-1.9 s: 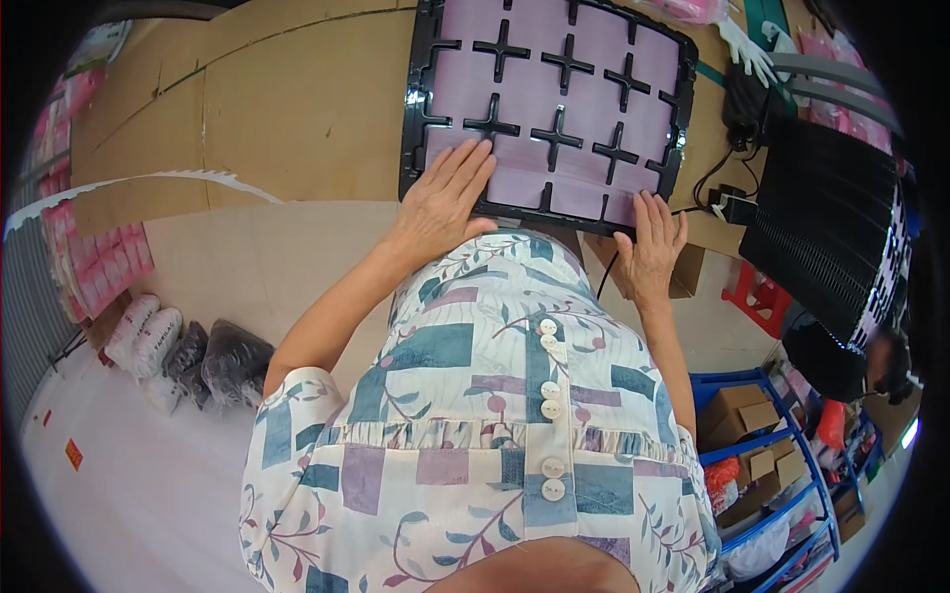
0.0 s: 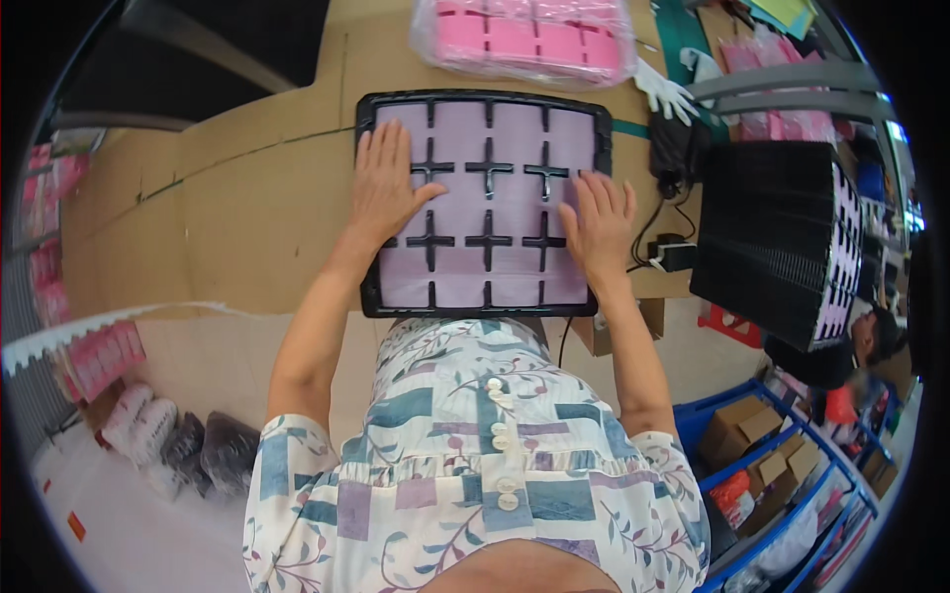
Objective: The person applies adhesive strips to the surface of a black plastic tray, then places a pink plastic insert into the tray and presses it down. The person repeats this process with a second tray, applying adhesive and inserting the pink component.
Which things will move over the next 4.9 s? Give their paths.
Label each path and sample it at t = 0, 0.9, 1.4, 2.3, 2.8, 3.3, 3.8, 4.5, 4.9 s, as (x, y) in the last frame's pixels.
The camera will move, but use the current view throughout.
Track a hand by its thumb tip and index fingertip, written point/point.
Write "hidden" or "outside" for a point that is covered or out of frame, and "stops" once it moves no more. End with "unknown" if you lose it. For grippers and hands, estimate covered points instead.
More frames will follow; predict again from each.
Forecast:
pink slotted foam insert sheet: (487, 203) (489, 203) (511, 199) (499, 182) (496, 184) (495, 184) (490, 184) (459, 185) (462, 186)
left hand: (445, 184)/(408, 127) (409, 148)/(402, 123) (444, 311)/(447, 269) (457, 311)/(461, 267) (437, 309)/(438, 272) (430, 304)/(430, 268) (544, 268)/(563, 259) (529, 270)/(547, 261) (532, 275)/(551, 264)
right hand: (561, 212)/(579, 183) (580, 155)/(592, 130) (563, 307)/(584, 263) (496, 293)/(502, 252) (582, 295)/(583, 278) (576, 288)/(584, 265) (587, 280)/(592, 266) (557, 270)/(567, 270) (563, 274)/(568, 271)

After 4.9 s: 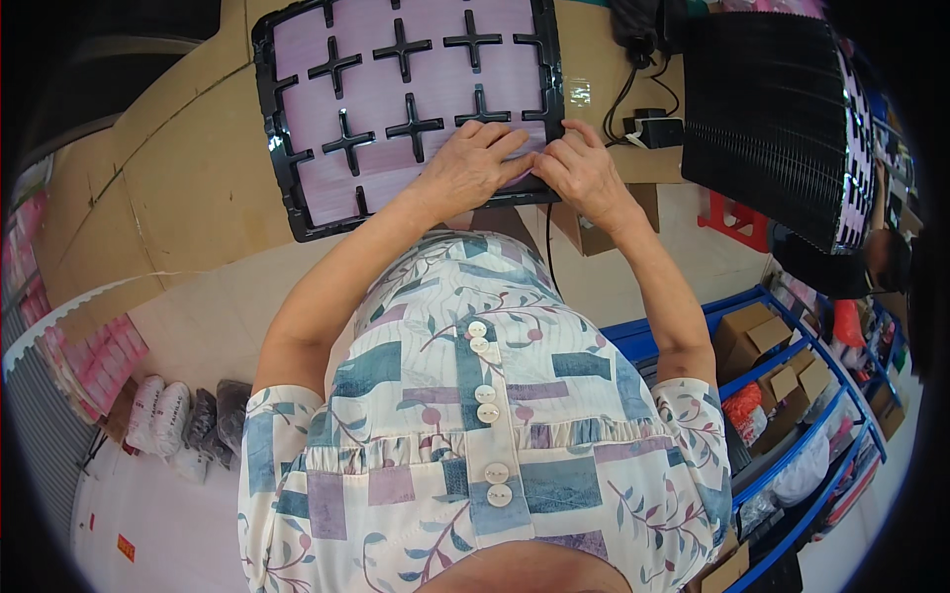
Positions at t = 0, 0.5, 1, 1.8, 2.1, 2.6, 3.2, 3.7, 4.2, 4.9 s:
left hand: (507, 174)/(527, 159) (509, 173)/(538, 159) (504, 188)/(535, 173) (494, 164)/(519, 141) (476, 155)/(494, 136) (500, 175)/(510, 161) (522, 165)/(519, 160) (520, 163)/(515, 155) (512, 159)/(513, 150) (508, 155)/(512, 148)
right hand: (543, 169)/(549, 165) (555, 182)/(560, 171) (576, 188)/(552, 163) (569, 191)/(564, 175) (564, 178)/(567, 168) (546, 166)/(554, 164) (562, 158)/(562, 148) (545, 163)/(542, 156) stops

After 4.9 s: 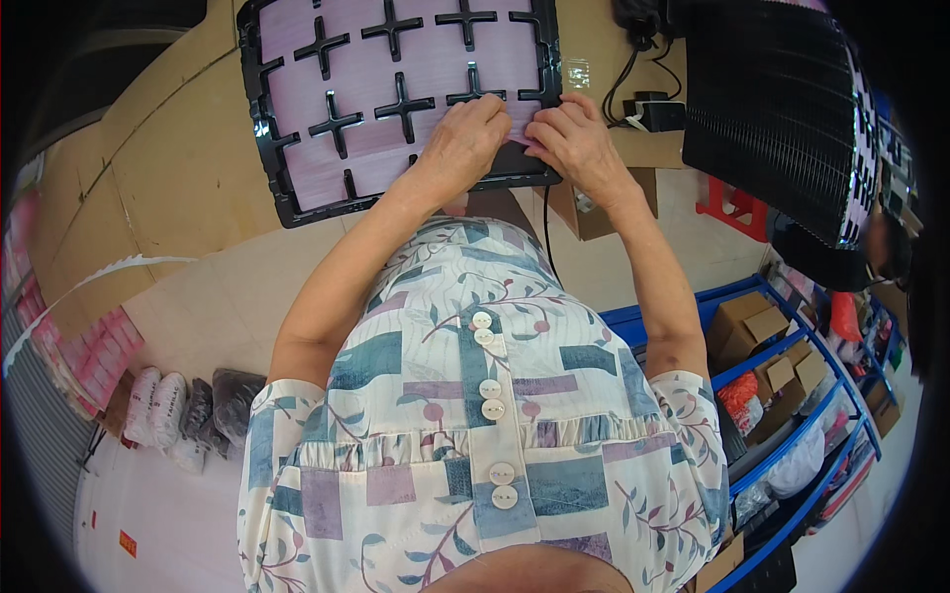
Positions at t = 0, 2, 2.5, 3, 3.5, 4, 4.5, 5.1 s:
left hand: (500, 136)/(505, 129) (491, 129)/(490, 120) (490, 159)/(497, 152) (492, 156)/(497, 149) (491, 164)/(493, 155) (490, 158)/(512, 137) (488, 157)/(502, 140) (476, 170)/(490, 153)
right hand: (536, 145)/(538, 135) (533, 108)/(525, 90) (551, 146)/(561, 156) (527, 168)/(532, 151) (529, 165)/(529, 152) (524, 168)/(526, 138) (522, 180)/(522, 140) (522, 168)/(525, 138)

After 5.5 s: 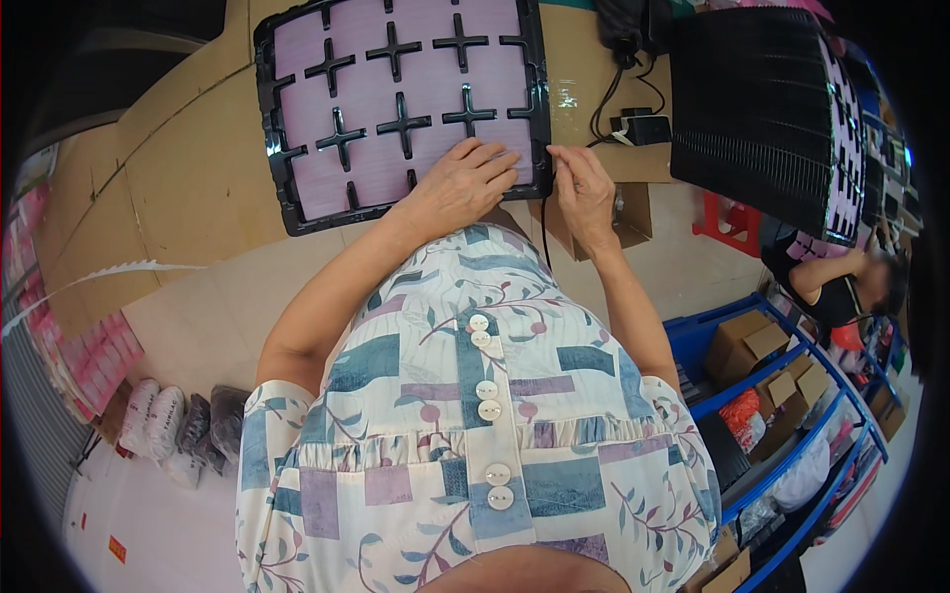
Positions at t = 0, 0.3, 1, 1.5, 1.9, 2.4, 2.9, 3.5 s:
left hand: (496, 187)/(512, 172) (396, 137)/(401, 121) (433, 146)/(447, 136) (469, 169)/(493, 148) (469, 164)/(492, 140) (472, 158)/(496, 137) (498, 152)/(522, 149) (502, 146)/(507, 146)
right hand: (557, 166)/(553, 151) (532, 183)/(534, 174) (523, 174)/(534, 169) (513, 170)/(522, 165) (517, 173)/(532, 164) (519, 170)/(526, 169) (512, 175)/(523, 177) (497, 177)/(503, 181)

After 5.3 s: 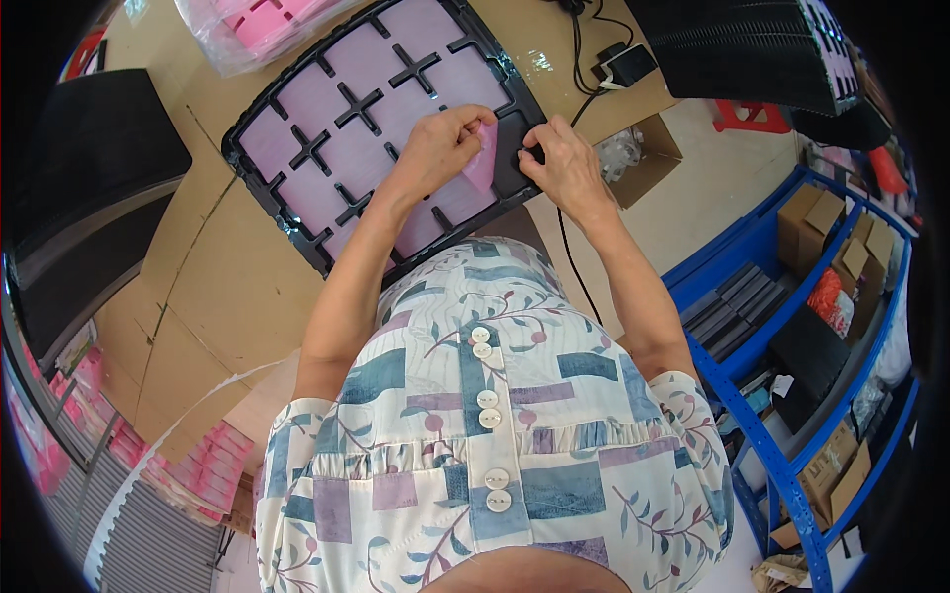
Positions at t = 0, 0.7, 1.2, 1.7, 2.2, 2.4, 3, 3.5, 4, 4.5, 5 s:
pink slotted foam insert sheet: (380, 136) (382, 134) (383, 137) (383, 136) (382, 136) (382, 135) (375, 141) (384, 134) (384, 138) (386, 135) (354, 156)
left hand: (476, 140)/(489, 122) (465, 134)/(483, 110) (450, 135)/(463, 111) (461, 139)/(465, 113) (461, 137)/(464, 109) (456, 136)/(461, 110) (418, 136)/(424, 109) (471, 138)/(483, 116) (458, 143)/(471, 120) (464, 163)/(479, 136) (428, 222)/(446, 202)
right hand: (526, 155)/(536, 145) (524, 156)/(534, 153) (523, 155)/(533, 150) (530, 152)/(537, 148) (528, 155)/(539, 151) (527, 154)/(540, 151) (512, 126)/(518, 119) (450, 19)/(456, 39) (453, 20)/(458, 34) (450, 12)/(455, 22) (352, 107)/(351, 112)

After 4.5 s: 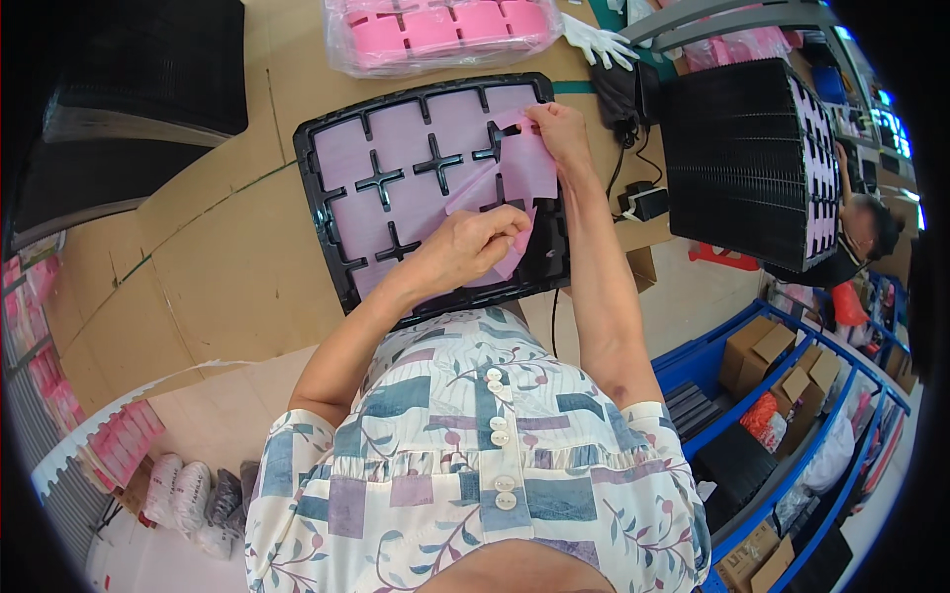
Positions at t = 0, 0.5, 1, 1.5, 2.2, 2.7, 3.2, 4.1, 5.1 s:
pink slotted foam insert sheet: (439, 194) (418, 202) (360, 252) (349, 270) (305, 277) (305, 283) (284, 300) (255, 225) (220, 274)
left hand: (504, 243)/(522, 226) (460, 281)/(479, 269) (334, 240)/(341, 231) (309, 241)/(315, 237) (243, 273)/(247, 257) (224, 282)/(236, 263) (263, 310)/(232, 280) (210, 225)/(207, 222) (376, 211)/(373, 184)
right hand: (524, 110)/(524, 119) (440, 163)/(436, 165) (349, 341)/(361, 328) (370, 148)/(373, 150) (438, 217)/(429, 214) (408, 320)/(424, 296) (373, 301)/(380, 306) (550, 184)/(542, 187) (526, 242)/(538, 239)

